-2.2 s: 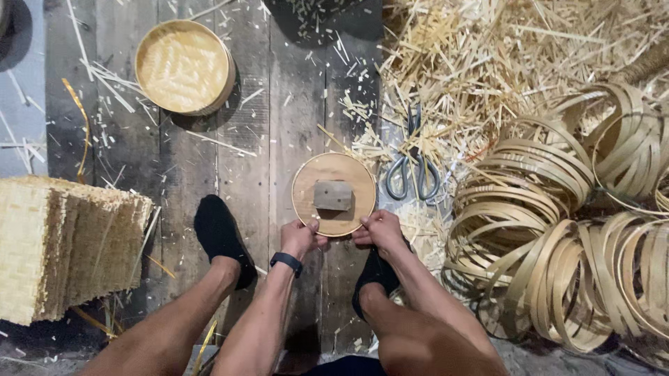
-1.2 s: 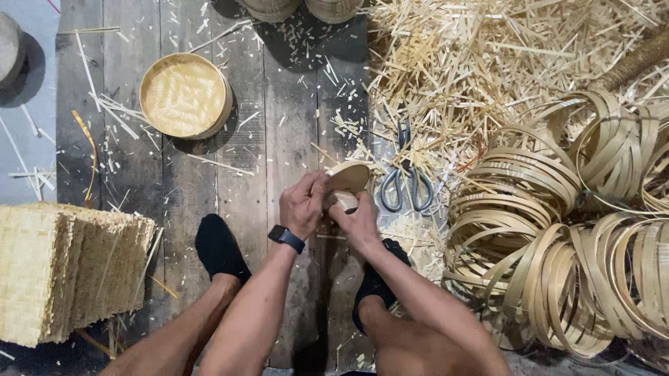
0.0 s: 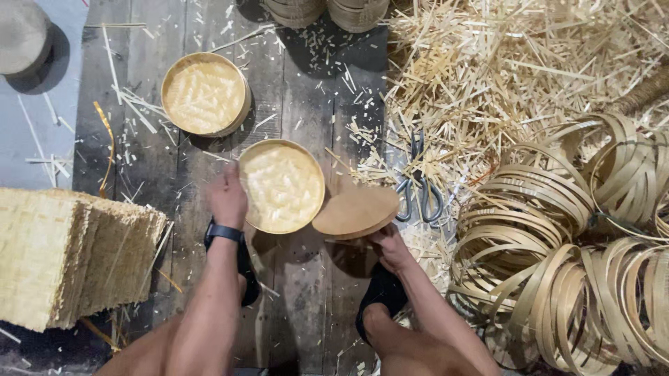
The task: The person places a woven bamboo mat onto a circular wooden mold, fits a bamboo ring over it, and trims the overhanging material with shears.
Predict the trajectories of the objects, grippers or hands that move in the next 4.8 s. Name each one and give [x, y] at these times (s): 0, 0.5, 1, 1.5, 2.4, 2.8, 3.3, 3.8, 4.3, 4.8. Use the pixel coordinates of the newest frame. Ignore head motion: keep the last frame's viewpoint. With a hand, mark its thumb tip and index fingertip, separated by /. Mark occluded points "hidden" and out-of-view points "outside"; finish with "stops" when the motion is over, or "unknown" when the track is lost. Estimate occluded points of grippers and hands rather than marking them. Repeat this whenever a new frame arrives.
round wooden mold with block handle: [355, 212] [354, 237] [319, 228] stops
round woven bamboo tray: [279, 187] [288, 201] [330, 187] [343, 209] [317, 172] [202, 91] [205, 95] [208, 88] stops
square woven bamboo mat: [29, 258] [29, 258] [29, 258] [29, 258] [29, 258] [29, 258] [29, 258] [29, 258] outside [55, 205]
left hand: [232, 162]/[237, 173] [237, 181]/[246, 183] [291, 211]/[288, 198] [337, 250]/[329, 249] [293, 216]/[303, 205] [207, 139]/[213, 121] [210, 141]/[217, 127] [79, 173]/[61, 149] [24, 222]/[16, 212] [17, 222]/[23, 221]
right hand: [369, 236]/[365, 218] [394, 242]/[392, 234] [360, 239]/[364, 232] [376, 237]/[378, 238] [376, 264]/[376, 263] [378, 260]/[377, 259] [380, 259]/[378, 257] [377, 254]/[377, 254] [376, 252]/[376, 249] [379, 248]/[380, 246]

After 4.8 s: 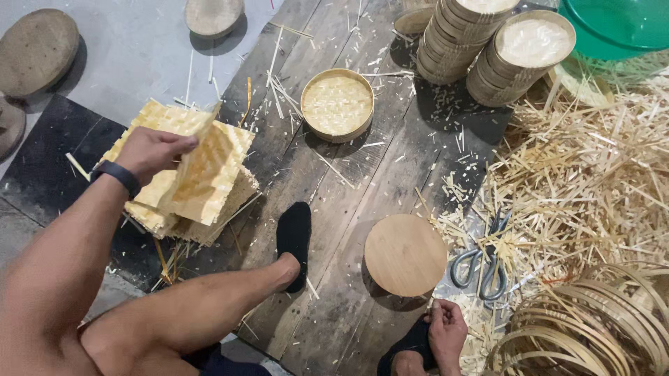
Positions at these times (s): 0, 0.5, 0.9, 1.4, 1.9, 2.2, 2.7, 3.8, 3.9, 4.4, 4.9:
square woven bamboo mat: [193, 144] [284, 78] [409, 259] [406, 257] [415, 250] [435, 273] [415, 251] [418, 246] stops
square woven bamboo mat: [209, 175] [225, 170] stops
bamboo ring: hidden hidden hidden hidden hidden hidden hidden hidden hidden outside [545, 364]
left hand: [194, 144]/[193, 146] [278, 133]/[286, 125] [403, 308]/[416, 297] [372, 245]/[365, 241] [376, 241]/[371, 236] [420, 305]/[426, 295] [379, 241]/[368, 232] [375, 223]/[355, 206] [375, 218]/[357, 201] [465, 243]/[468, 223] [523, 284]/[535, 287]
right hand: [436, 305]/[436, 304] [442, 296]/[436, 297] [438, 286]/[443, 291] [441, 280]/[445, 277] [407, 279]/[419, 255] [409, 300]/[414, 280] [414, 277]/[428, 256] outside outside outside outside/[647, 352]

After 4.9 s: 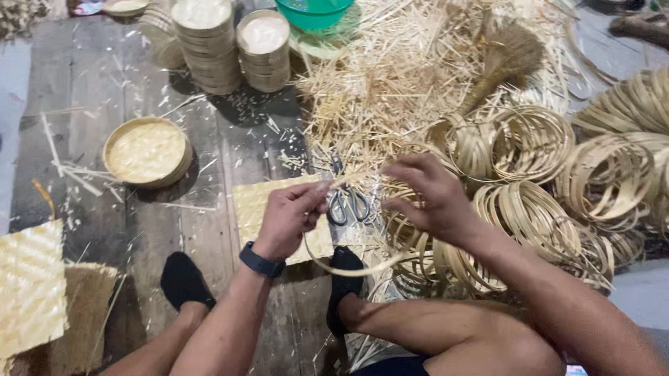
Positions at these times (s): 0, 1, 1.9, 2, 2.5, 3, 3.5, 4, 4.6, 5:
square woven bamboo mat: [274, 217] [274, 217] [274, 217] [274, 217] [274, 217] [274, 217] [274, 217] [274, 217] [274, 217] [299, 208]
bamboo ring: [361, 225] [289, 199] [291, 217] [291, 218] [286, 224] [286, 224] [286, 225] [287, 226] [287, 227] [291, 219]
left hand: [320, 188]/[331, 185] [222, 174]/[246, 184] [240, 190]/[246, 208] [239, 190]/[243, 209] [246, 226]/[242, 220] [248, 227]/[243, 225] [250, 229]/[243, 229] [251, 231]/[244, 229] [252, 226]/[245, 224] [281, 190]/[281, 189]
right hand: [386, 203]/[388, 175] [356, 154]/[339, 167] [332, 169]/[338, 194] [330, 170]/[342, 192] [316, 212]/[321, 207] [319, 213]/[323, 209] [319, 213]/[324, 210] [322, 216]/[326, 214] [312, 220]/[320, 212] [274, 259]/[275, 224]

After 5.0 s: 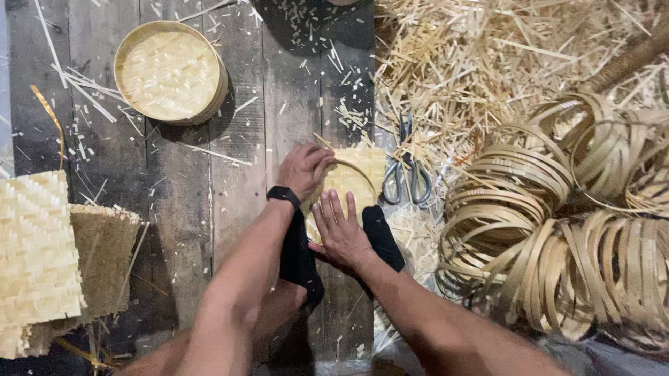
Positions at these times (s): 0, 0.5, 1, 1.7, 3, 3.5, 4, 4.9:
round wooden mold with block handle: hidden hidden hidden hidden [340, 183] [330, 210] [330, 196] [320, 202]
square woven bamboo mat: [348, 188] [337, 202] [333, 202] [340, 202] [335, 168] [334, 214] [330, 198] [319, 202]
bamboo ring: [337, 201] [337, 200] [334, 201] [343, 199] [337, 172] [331, 214] [329, 199] [319, 205]
metal shears: [406, 164] [406, 164] [406, 164] [406, 164] [406, 164] [403, 167] [404, 186] [403, 205]
left hand: [330, 161]/[329, 156] [335, 152]/[329, 155] [335, 153]/[325, 161] [340, 147]/[332, 154] [333, 165]/[316, 151] [326, 241]/[303, 206] [351, 212]/[340, 183] [334, 222]/[322, 187]
right hand: [310, 246]/[317, 205] [349, 157]/[348, 151] [354, 160]/[354, 163] [372, 148]/[373, 166] [471, 174]/[490, 166] [393, 200]/[414, 189] [398, 206]/[397, 198] [380, 223]/[385, 229]

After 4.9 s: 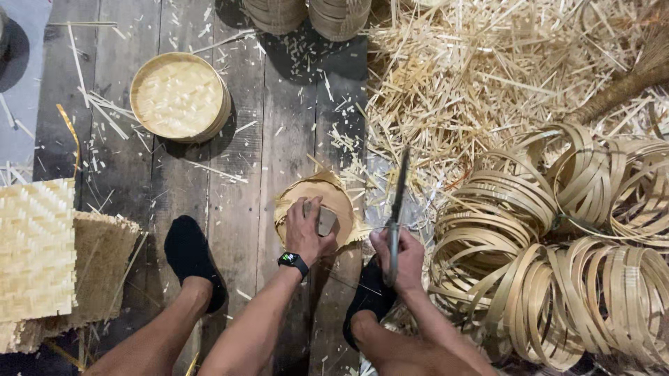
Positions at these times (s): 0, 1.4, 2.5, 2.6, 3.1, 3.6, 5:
round wooden mold with block handle: [317, 214] [322, 220] stops
square woven bamboo mat: [317, 214] [321, 223] [327, 221] [329, 222] [326, 221] stops
metal shears: [395, 219] [389, 227] [383, 219] [377, 215] [370, 208] [377, 212] [377, 210]
right hand: [372, 236]/[378, 243] [375, 244]/[388, 253] [387, 232]/[408, 229] [383, 229]/[403, 221] [386, 216]/[395, 211] [390, 218]/[402, 214] [397, 226]/[404, 215]

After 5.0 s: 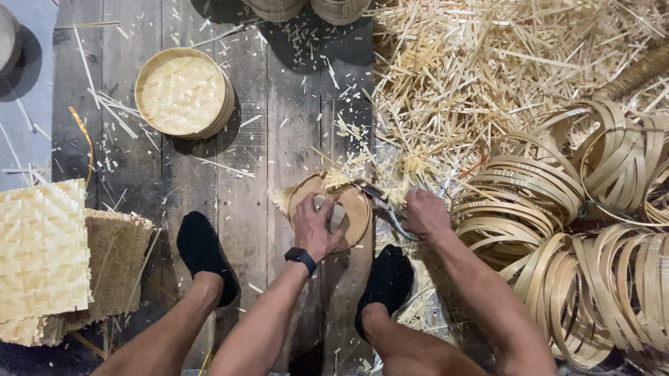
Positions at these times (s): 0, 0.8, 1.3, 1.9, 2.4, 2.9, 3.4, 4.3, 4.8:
round wooden mold with block handle: [331, 213] [334, 216] [333, 217] [333, 218] [331, 221] [333, 225] [323, 221] [334, 232] [333, 229]
square woven bamboo mat: [328, 211] [332, 214] [332, 215] [333, 216] [331, 220] [334, 225] [323, 220] [334, 232] [333, 229]
bamboo ring: [329, 213] [334, 216] [333, 217] [333, 218] [331, 221] [334, 225] [323, 220] [333, 231] [333, 229]
metal shears: [387, 202] [384, 206] [394, 210] [381, 203] [374, 203] [374, 203] [411, 184] stops
left hand: [344, 223]/[336, 195] [339, 236]/[344, 208] [341, 237]/[344, 210] [347, 232]/[327, 195] [343, 231]/[339, 196] [337, 243]/[346, 205] [336, 236]/[340, 202] [351, 195]/[345, 189] [304, 216]/[300, 211]
right hand: [407, 217]/[415, 206] [389, 215]/[410, 212] [398, 221]/[423, 212] [397, 221]/[413, 207] [407, 217]/[408, 204] [397, 209]/[406, 200] [410, 203]/[420, 207] [368, 218]/[373, 220] [370, 227]/[369, 225]

